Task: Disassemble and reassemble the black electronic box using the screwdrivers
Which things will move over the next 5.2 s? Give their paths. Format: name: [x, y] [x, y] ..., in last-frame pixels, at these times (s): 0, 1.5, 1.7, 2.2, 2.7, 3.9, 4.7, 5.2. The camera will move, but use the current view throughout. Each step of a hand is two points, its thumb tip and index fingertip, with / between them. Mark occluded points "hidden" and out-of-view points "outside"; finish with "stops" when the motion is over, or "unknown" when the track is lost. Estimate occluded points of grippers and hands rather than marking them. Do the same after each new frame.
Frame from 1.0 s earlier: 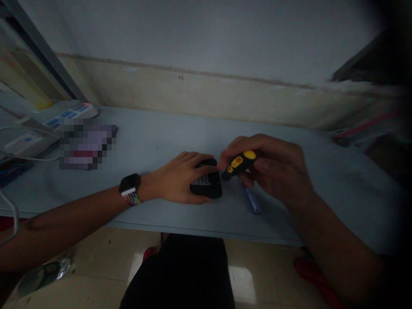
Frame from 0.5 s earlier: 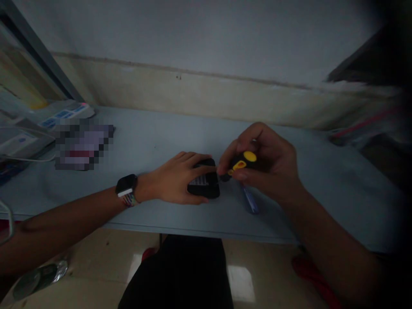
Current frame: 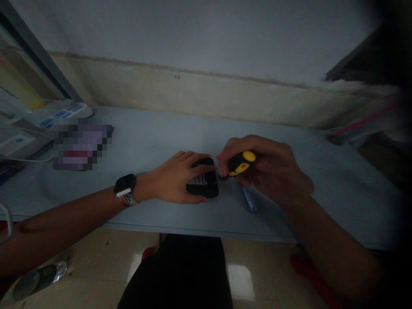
yellow and black screwdriver: [236, 166] [245, 163] [245, 163] [237, 167] [236, 165] [233, 164] [236, 168] [241, 166]
right hand: [246, 158]/[221, 157] [257, 161]/[243, 149] [258, 161]/[243, 150] [231, 178]/[241, 149] [253, 164]/[229, 153] [243, 161]/[226, 150] [246, 172]/[227, 156] [252, 165]/[233, 154]

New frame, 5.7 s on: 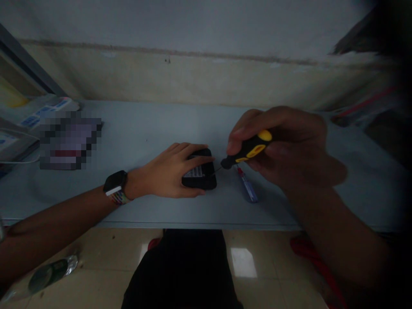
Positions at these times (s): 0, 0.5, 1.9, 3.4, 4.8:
yellow and black screwdriver: [245, 151] [236, 157] [236, 150] [190, 142] [195, 142]
left hand: [202, 193]/[214, 161] [203, 193]/[213, 161] [203, 192]/[214, 160] [197, 154]/[203, 156] [198, 153]/[206, 151]
right hand: [260, 149]/[244, 136] [240, 156]/[223, 145] [242, 145]/[233, 130] [193, 131]/[187, 118] [202, 133]/[195, 118]

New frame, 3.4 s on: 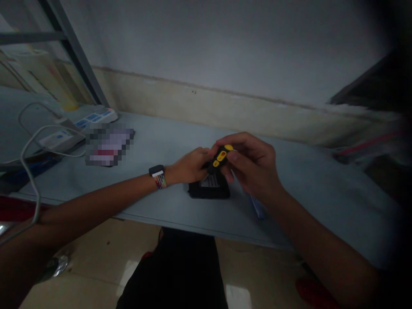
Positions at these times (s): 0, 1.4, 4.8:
yellow and black screwdriver: [219, 160] [222, 160] [209, 168]
right hand: [223, 153]/[219, 143] [229, 155]/[225, 144] [206, 169]/[208, 159]

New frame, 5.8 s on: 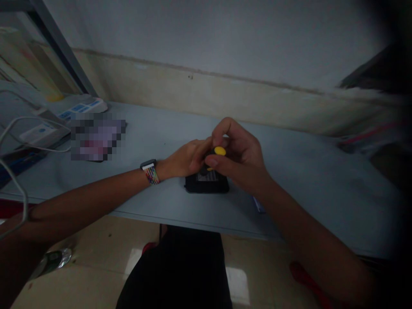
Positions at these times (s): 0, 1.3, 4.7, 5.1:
right hand: [200, 164]/[217, 146] [214, 161]/[212, 149] [214, 148]/[197, 140] [205, 159]/[203, 143]

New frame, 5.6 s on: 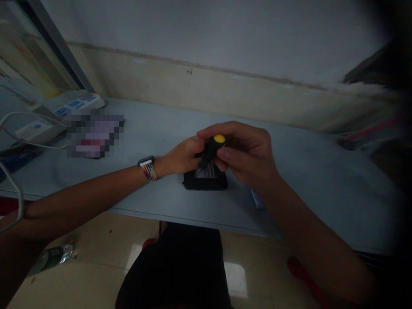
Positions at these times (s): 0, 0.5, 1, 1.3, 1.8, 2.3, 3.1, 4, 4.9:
yellow and black screwdriver: [209, 153] [214, 150] [231, 142] [228, 149] [219, 151] stops
blue and red screwdriver: [256, 197] [256, 197] [256, 197] [256, 197] [248, 180] [194, 247] [146, 243] [184, 234] [203, 266]
left hand: [215, 159]/[210, 166] [212, 156]/[213, 159] [206, 155]/[219, 155] [205, 154]/[219, 155] [206, 153]/[220, 154] [206, 153]/[218, 153] [206, 153]/[217, 154] [206, 164]/[218, 153] [191, 189]/[205, 162]
right hand: [213, 150]/[195, 133] [219, 146]/[205, 129] [225, 121]/[224, 114] [216, 137]/[217, 134] [242, 172]/[252, 171] [228, 208]/[220, 203] [206, 197]/[205, 201] [199, 217]/[193, 217] unknown

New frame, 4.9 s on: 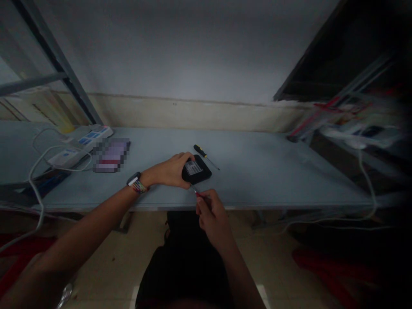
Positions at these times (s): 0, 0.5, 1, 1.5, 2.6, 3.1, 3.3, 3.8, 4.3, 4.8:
blue and red screwdriver: [200, 200] [204, 201] [209, 202] [208, 200] [211, 201] stops

